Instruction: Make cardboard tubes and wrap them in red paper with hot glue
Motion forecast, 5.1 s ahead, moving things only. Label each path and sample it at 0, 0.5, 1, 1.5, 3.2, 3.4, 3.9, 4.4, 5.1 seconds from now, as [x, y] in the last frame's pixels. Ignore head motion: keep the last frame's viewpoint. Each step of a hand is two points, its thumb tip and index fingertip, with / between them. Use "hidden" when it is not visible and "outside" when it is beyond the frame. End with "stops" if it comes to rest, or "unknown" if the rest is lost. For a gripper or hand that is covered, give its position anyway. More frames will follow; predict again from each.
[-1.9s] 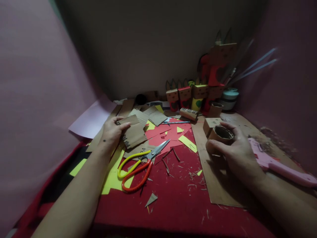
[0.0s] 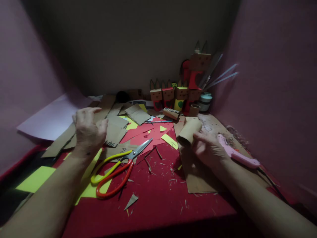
brown cardboard tube: [190, 132] [184, 138] [181, 136] [175, 141] [196, 126] [194, 131] stops
cardboard piece with black lettering: [114, 132] [107, 132] [107, 132] [107, 132] [107, 132] [107, 132] [107, 132] [110, 134] [107, 129]
scissors with yellow and orange handles: [122, 165] [122, 165] [122, 165] [122, 165] hidden [111, 156] [113, 164] [113, 164] [100, 169]
cardboard scrap with printed numbers: [118, 152] [118, 152] [118, 152] [118, 152] [118, 152] [118, 152] [118, 152] [118, 152] [126, 151]
left hand: [108, 118]/[103, 109] [115, 123]/[116, 121] [118, 123]/[119, 122] [168, 149]/[169, 149] unknown
right hand: [192, 131]/[187, 121] [191, 130]/[188, 131] [193, 131]/[190, 130] [180, 157]/[177, 145] [198, 129]/[202, 131] [196, 133]/[198, 134] [184, 140]/[185, 139] [146, 165]/[143, 157] [147, 152]/[145, 144]

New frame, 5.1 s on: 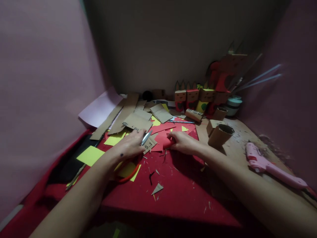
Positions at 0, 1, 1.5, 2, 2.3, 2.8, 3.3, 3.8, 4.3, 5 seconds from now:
scissors with yellow and orange handles: [134, 155] [122, 143] stops
small red paper rectangle: [161, 142] [174, 152] [171, 150] [170, 151] [169, 150] [170, 152] [169, 153] [171, 153] [172, 153] [173, 154]
long red paper offcut: [162, 128] [162, 128] [158, 127] [165, 128] [161, 116] [148, 122] [167, 129] [146, 125] hidden hidden
left hand: [141, 147]/[146, 134] [159, 152]/[159, 147] [163, 122]/[159, 123] [164, 133]/[162, 129] [165, 117]/[163, 115] [157, 114]/[157, 111] [163, 136]/[164, 133] [155, 124]/[153, 111] unknown
right hand: [169, 148]/[167, 141] [187, 154]/[178, 148] [186, 149]/[178, 140] [185, 148]/[177, 142] [185, 149]/[177, 142] [186, 150]/[177, 145] [186, 150]/[177, 146] [186, 150]/[178, 144] [185, 149]/[178, 145] [182, 141]/[180, 144]

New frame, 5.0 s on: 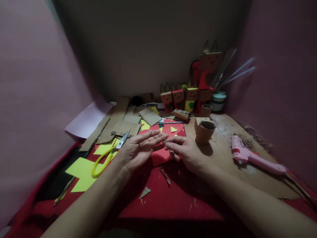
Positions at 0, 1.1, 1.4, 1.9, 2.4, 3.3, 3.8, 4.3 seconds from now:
cardboard piece with black lettering: [125, 129] [125, 129] [125, 129] [125, 129] [125, 129] [125, 129] [125, 129] [113, 125]
left hand: [152, 132]/[159, 132] [150, 128]/[150, 126] [153, 132]/[154, 133] [149, 129]/[150, 129] [151, 132]/[151, 135] [148, 126]/[149, 127] [149, 132]/[149, 121] [137, 140]/[147, 125]
right hand: [164, 143]/[164, 146] [157, 175]/[159, 178] [133, 225]/[125, 227] [147, 163]/[143, 163] [158, 133]/[160, 128] unknown

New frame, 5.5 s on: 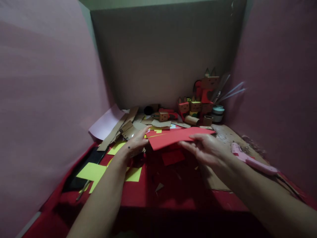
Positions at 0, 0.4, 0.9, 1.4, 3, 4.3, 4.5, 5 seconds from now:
cardboard piece with black lettering: [128, 130] [132, 132] [137, 135] [130, 130] stops
large red paper sheet: [178, 137] [184, 162] [178, 153] [175, 143] [174, 148] [166, 154] [163, 153] [169, 154]
large red paper sheet: hidden hidden hidden hidden [182, 161] [142, 111] [137, 105] [129, 116]
left hand: [153, 140]/[155, 129] [155, 136]/[157, 131] [140, 139]/[143, 134] [208, 162]/[201, 153] [184, 152]/[181, 160] [166, 176]/[173, 174] [167, 179]/[174, 174] [179, 177]/[181, 173]
right hand: [189, 139]/[191, 133] [202, 168]/[199, 171] [189, 158]/[190, 181] [178, 170]/[176, 174] [194, 168]/[191, 164] unknown

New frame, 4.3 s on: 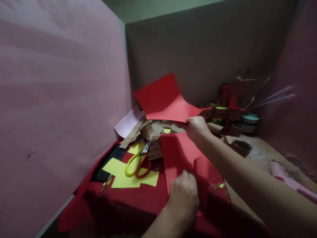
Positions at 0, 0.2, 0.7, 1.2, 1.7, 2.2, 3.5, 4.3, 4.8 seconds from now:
brown cardboard tube: [240, 149] [240, 149] [240, 149] [240, 149] [240, 149] [240, 149] [216, 174] [216, 176] [216, 180]
large red paper sheet: [184, 161] [182, 159] [190, 162] [193, 168] [180, 161] [183, 159] [183, 162] [191, 160] [193, 161]
large red paper sheet: [160, 113] [156, 106] [148, 116] stops
left hand: [185, 185]/[192, 184] [186, 189]/[192, 185] [203, 191]/[205, 187] [175, 174]/[170, 164] [182, 185]/[179, 171] [189, 193]/[194, 180] [200, 190]/[204, 187] [207, 188]/[210, 191] [205, 189]/[209, 196]

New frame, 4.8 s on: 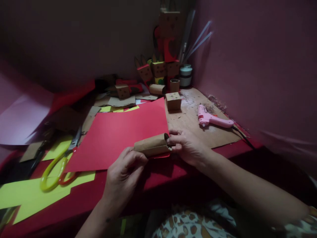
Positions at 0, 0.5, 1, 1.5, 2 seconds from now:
brown cardboard tube: [152, 145] [151, 141] [151, 136] [147, 143] [141, 146]
large red paper sheet: [121, 139] [109, 136] [91, 133] [103, 127] [106, 127]
left hand: [143, 159]/[146, 164] [150, 174]/[151, 171] [133, 142]/[141, 143] [136, 149]/[139, 157] [136, 149]/[135, 136]

